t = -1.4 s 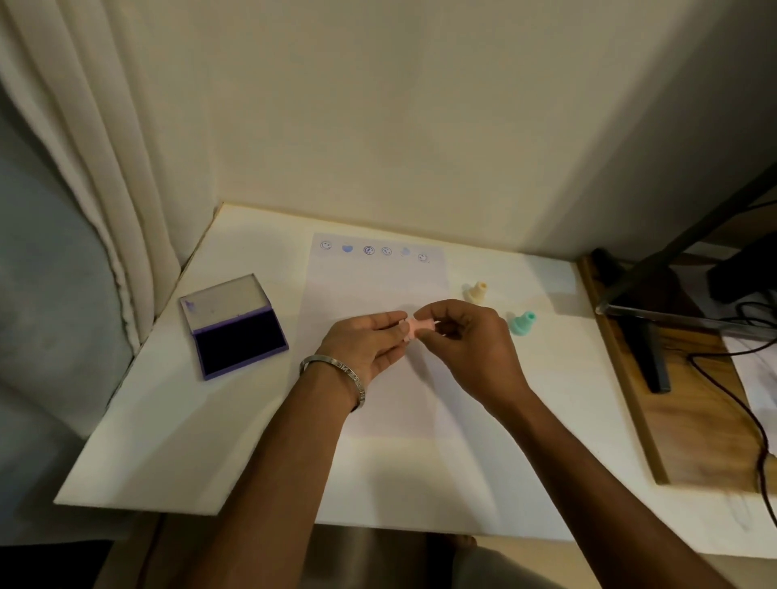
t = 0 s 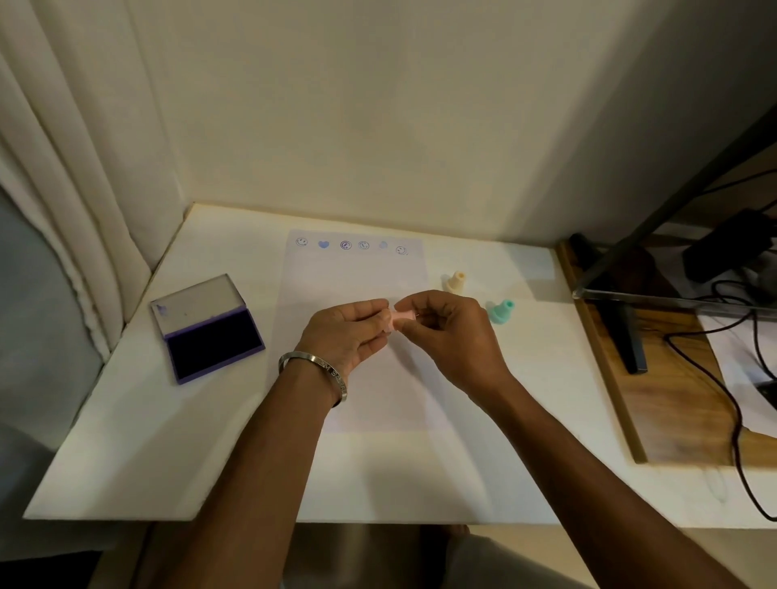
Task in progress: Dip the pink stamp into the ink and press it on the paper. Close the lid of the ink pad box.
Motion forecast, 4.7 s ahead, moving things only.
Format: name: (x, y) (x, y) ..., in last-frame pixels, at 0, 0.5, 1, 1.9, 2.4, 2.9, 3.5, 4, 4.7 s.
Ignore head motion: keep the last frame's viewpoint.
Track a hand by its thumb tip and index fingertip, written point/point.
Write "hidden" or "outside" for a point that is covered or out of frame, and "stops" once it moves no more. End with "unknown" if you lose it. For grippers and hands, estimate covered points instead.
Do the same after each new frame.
pink stamp: (397, 318) (452, 295) (484, 248) stops
pale yellow stamp: (455, 283) (455, 283) (455, 283) (461, 278) (494, 251) (493, 258) stops
teal stamp: (501, 312) (501, 312) (501, 312) (501, 312) (501, 312) (503, 292) (505, 266) (492, 278) (492, 278)
purple ink pad box: (208, 329) (208, 329) (208, 329) (208, 329) (208, 329) (208, 329) (208, 329) (208, 326) (227, 330)
left hand: (387, 314)/(389, 302) (360, 298)/(359, 294) (354, 286)/(356, 292) (352, 287)/(357, 294) (353, 287)/(358, 294) (351, 289)/(356, 296) (347, 284)/(353, 292) (221, 341)/(149, 310) (233, 364)/(161, 308)
right hand: (399, 319)/(397, 307) (449, 294)/(454, 289) (480, 247)/(486, 238) (450, 279)/(456, 270) (485, 238)/(504, 237) (486, 319)/(494, 309) (475, 255)/(506, 244) (247, 276)/(239, 262) (209, 297)/(205, 280)

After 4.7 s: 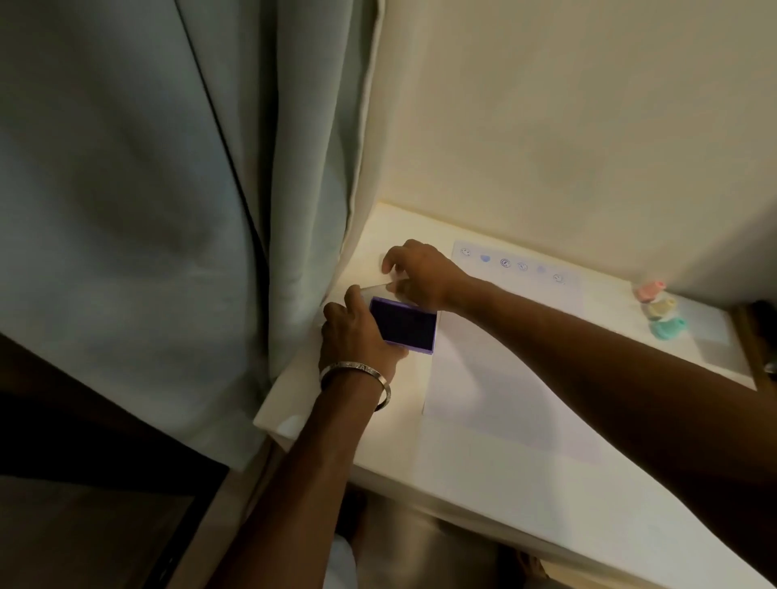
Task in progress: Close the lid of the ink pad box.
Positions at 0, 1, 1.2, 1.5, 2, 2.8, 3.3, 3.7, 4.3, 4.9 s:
purple ink pad box: (399, 317) (402, 317) (402, 318) (400, 306) (397, 320) (395, 320) (390, 318) (392, 318) (477, 326) (658, 365)
left hand: (408, 348)/(360, 286) (429, 352)/(371, 288) (431, 354)/(371, 286) (435, 349)/(370, 278) (421, 341)/(350, 271) (386, 338)/(364, 271) (396, 334)/(366, 279) (381, 323)/(369, 285) (460, 302)/(451, 278) (678, 396)/(651, 340)
right hand: (390, 285)/(387, 270) (396, 299)/(401, 277) (398, 300)/(401, 278) (405, 277)/(408, 264) (426, 315)/(408, 297) (412, 340)/(395, 299) (411, 332)/(383, 298) (400, 337)/(388, 304) (478, 347)/(476, 309) (653, 385)/(648, 348)

